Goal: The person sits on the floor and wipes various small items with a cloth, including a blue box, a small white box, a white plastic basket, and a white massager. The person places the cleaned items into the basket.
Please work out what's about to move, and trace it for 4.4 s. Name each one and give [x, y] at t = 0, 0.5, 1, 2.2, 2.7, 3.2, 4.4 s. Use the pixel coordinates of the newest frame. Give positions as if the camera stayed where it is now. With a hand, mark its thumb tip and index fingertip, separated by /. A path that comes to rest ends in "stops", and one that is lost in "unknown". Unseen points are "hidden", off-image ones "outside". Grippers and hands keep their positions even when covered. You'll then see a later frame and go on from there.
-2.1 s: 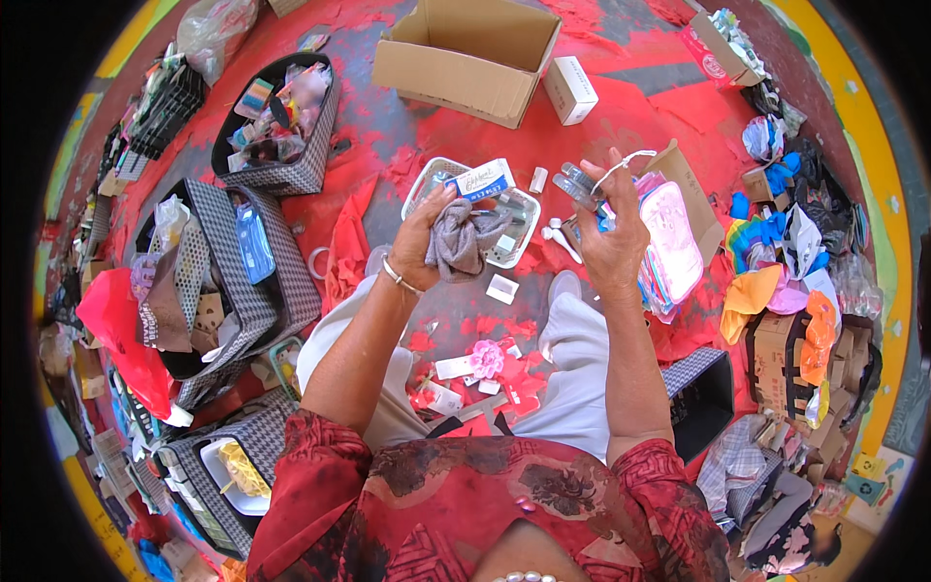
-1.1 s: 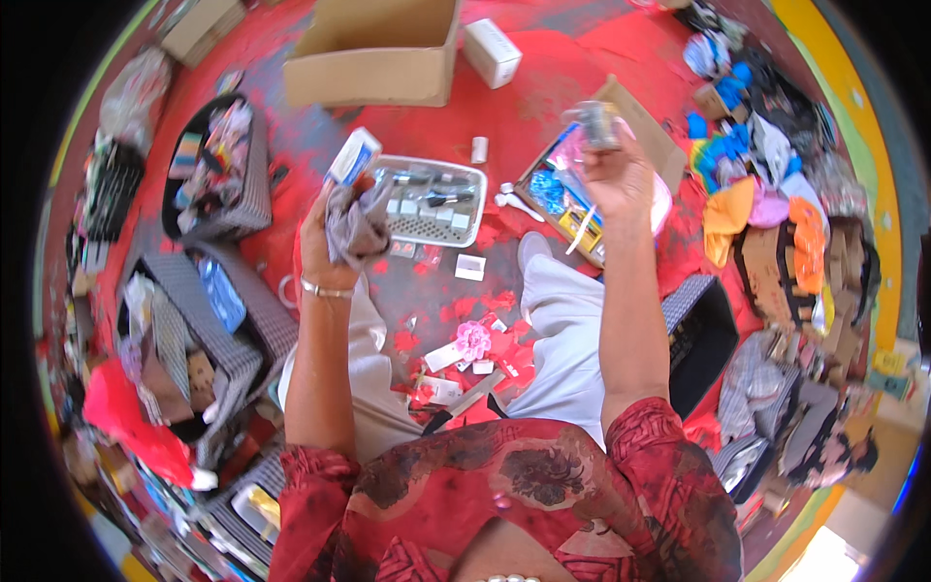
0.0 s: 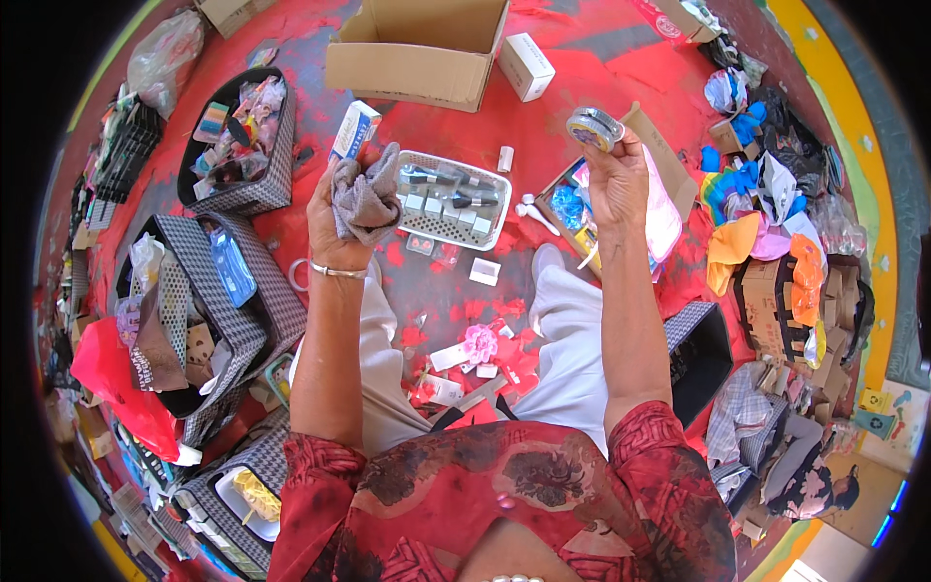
small blue and white staples box: [355, 131] [345, 128] [369, 130] [319, 142] [406, 153] [421, 139] hidden
gray wiping cloth: [365, 196] [343, 194] [371, 194] [343, 198] [399, 216] [427, 197] [475, 166]
round tape roll with yellow and purple label: [594, 128] [540, 126] [604, 124] hidden hidden hidden hidden
left hand: [331, 165]/[356, 151] [326, 159]/[358, 149] [348, 158]/[372, 151] [302, 169]/[326, 153] [378, 165]/[393, 161] [401, 158]/[411, 148] [463, 191]/[461, 176]
right hand: [587, 148]/[614, 128] [552, 130]/[546, 132] [598, 133]/[595, 124] [465, 232]/[472, 223] [490, 135]/[476, 147] [419, 210]/[426, 183] [513, 178]/[491, 149]

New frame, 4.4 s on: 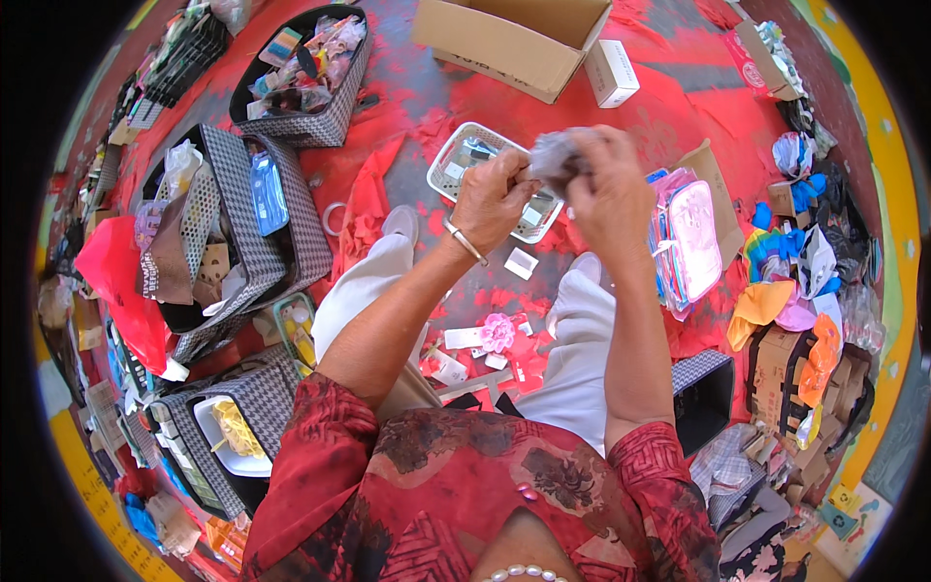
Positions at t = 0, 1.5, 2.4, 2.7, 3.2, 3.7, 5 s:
small blue and white staples box: hidden [513, 155] [528, 179] [519, 165] [535, 165] [540, 171] [526, 200]
gray wiping cloth: [556, 159] [590, 190] [568, 199] [614, 174] [630, 176] [600, 174] [561, 242]
left hand: [535, 179]/[537, 164] [487, 153]/[497, 163] [520, 166]/[526, 150] [504, 156]/[511, 158] [532, 155]/[532, 132] [537, 165]/[538, 138] [534, 180]/[552, 172]
right hand: [591, 182]/[578, 146] [592, 190]/[596, 169] [563, 184]/[560, 180] [614, 158]/[622, 147] [632, 158]/[640, 149] [604, 159]/[613, 148] [564, 189]/[549, 195]

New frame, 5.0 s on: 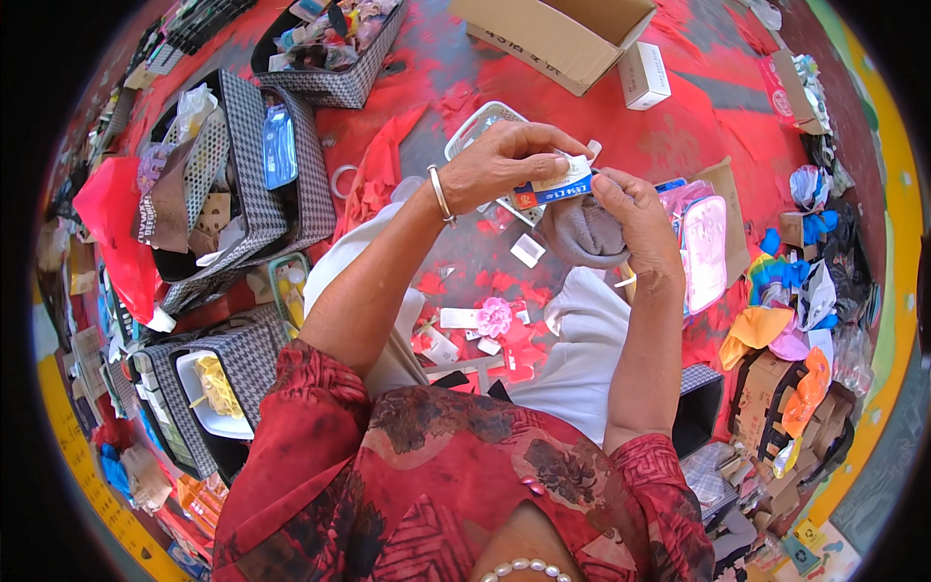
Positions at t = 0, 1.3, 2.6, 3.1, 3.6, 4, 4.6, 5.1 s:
small blue and white staples box: [554, 183] [557, 149] [536, 144] [537, 160] [511, 136] [526, 147] [532, 142] [539, 144]
gray wiping cloth: [583, 231] [580, 206] [586, 179] [569, 164] [585, 215] [547, 186] [554, 199] [567, 191]
left hand: [567, 163]/[585, 159] [513, 96]/[548, 122] [521, 116]/[552, 115] [536, 137]/[559, 136] [487, 116]/[508, 121] [507, 126]/[523, 136] [520, 121]/[531, 136] [528, 123]/[533, 139]
right hand: [594, 178]/[576, 182] [594, 164]/[581, 163] [592, 171]/[606, 157] [565, 179]/[567, 161] [581, 183]/[588, 197] [536, 177]/[546, 149] [557, 165]/[564, 155] [563, 173]/[570, 155]

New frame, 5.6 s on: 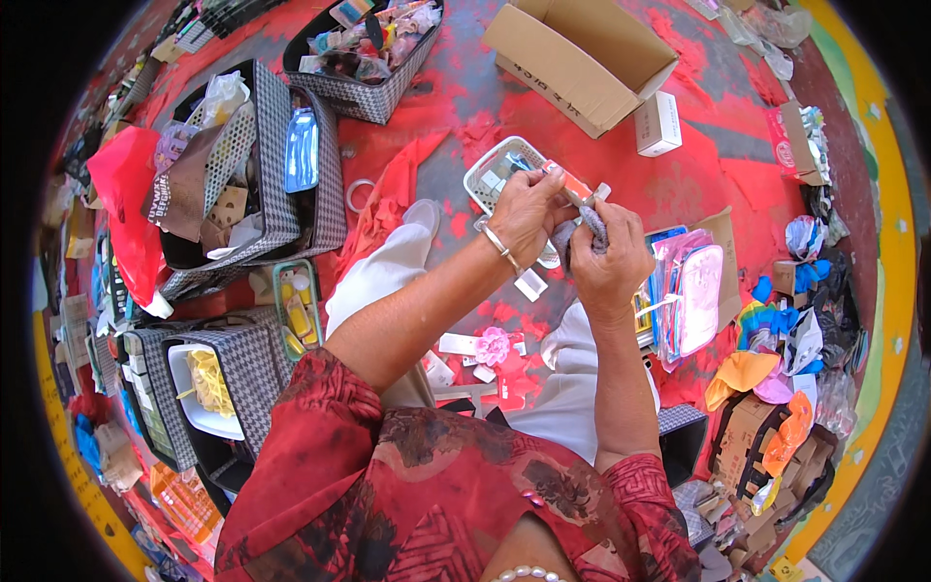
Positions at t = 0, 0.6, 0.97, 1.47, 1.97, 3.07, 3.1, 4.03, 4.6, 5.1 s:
small blue and white staples box: [570, 185] [571, 201] [572, 197] [574, 200] [577, 214] [593, 192] [594, 193] [602, 205] [604, 208] [612, 205]
gray wiping cloth: [580, 234] [584, 256] [578, 245] [578, 236] [579, 261] [591, 266] [592, 265] [592, 254] [601, 267] [604, 262]
left hand: [559, 166]/[571, 179] [563, 175]/[572, 190] [569, 179]/[552, 187] [568, 186]/[537, 184] [564, 185]/[568, 193] [585, 204]/[584, 158] [585, 203]/[585, 159] [590, 217]/[594, 187] [583, 214]/[604, 163] [582, 200]/[596, 206]
right hand: [591, 221]/[600, 200] [598, 216]/[598, 207] [595, 225]/[603, 209] [595, 216]/[603, 198] [604, 219]/[600, 207] [620, 220]/[617, 206] [621, 220]/[617, 206] [626, 233]/[630, 211] [622, 219]/[624, 196] [624, 225]/[637, 194]

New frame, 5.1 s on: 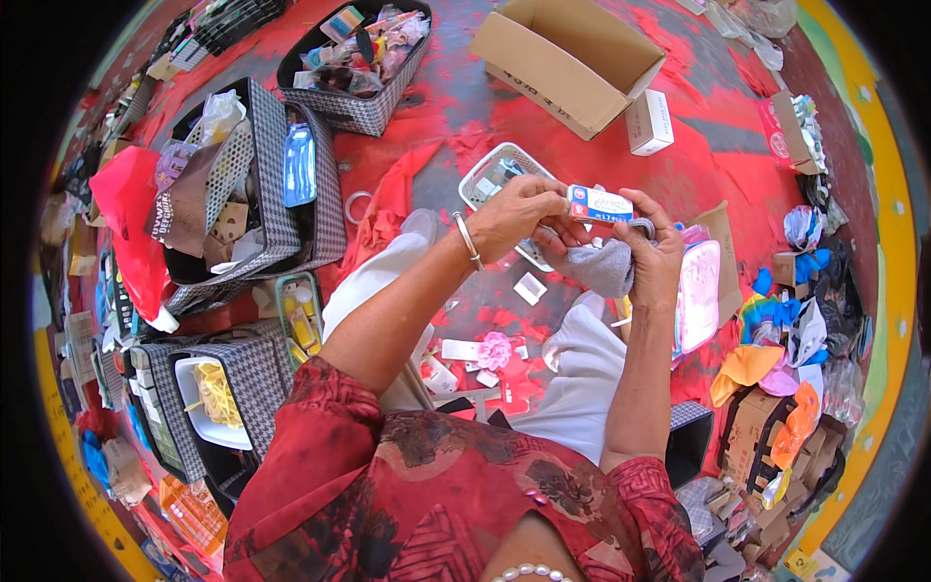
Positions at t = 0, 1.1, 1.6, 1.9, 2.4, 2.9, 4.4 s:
left hand: [569, 202]/[584, 207] [573, 218]/[587, 216] [561, 215]/[589, 213] [572, 187]/[581, 207] [582, 224]/[589, 211] [576, 218]/[577, 205] [572, 202]/[583, 187]
right hand: [613, 224]/[624, 193] [619, 230]/[630, 194] [629, 211]/[630, 189] stops

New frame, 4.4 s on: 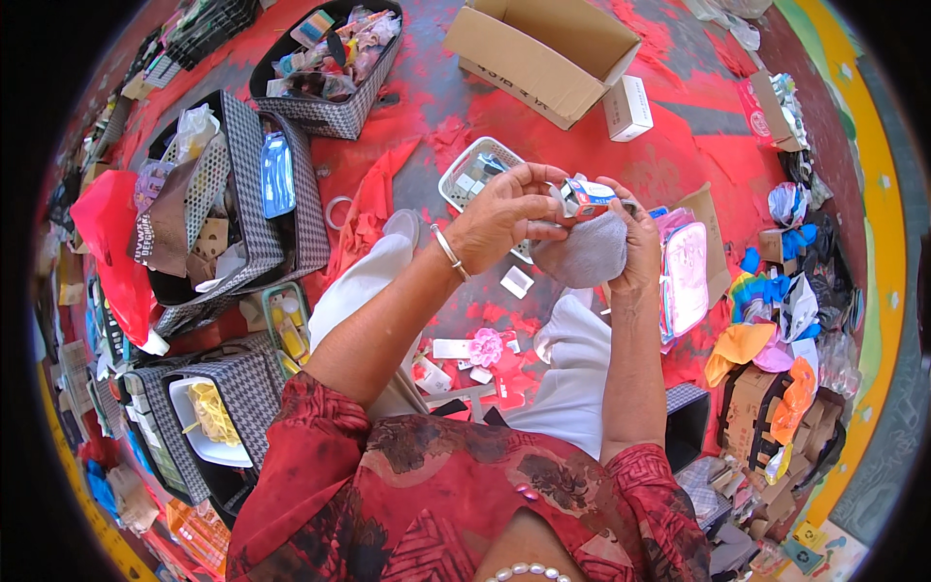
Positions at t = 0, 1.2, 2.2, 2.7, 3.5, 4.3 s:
small blue and white staples box: [589, 196] [581, 201] [581, 205] [579, 201] [520, 206] [703, 215]
gray wiping cloth: [583, 250] [577, 252] [573, 259] [569, 257] [506, 271] [683, 257]
left hand: [554, 194]/[565, 178] [557, 215]/[564, 187] [553, 187]/[563, 184] [556, 177]/[576, 180] [528, 187]/[531, 176] [481, 156]/[451, 124]
right hand: [611, 197]/[603, 181] [605, 198]/[597, 180] [599, 202]/[591, 182] [594, 201]/[585, 186] [527, 212]/[526, 217] [713, 235]/[704, 233]

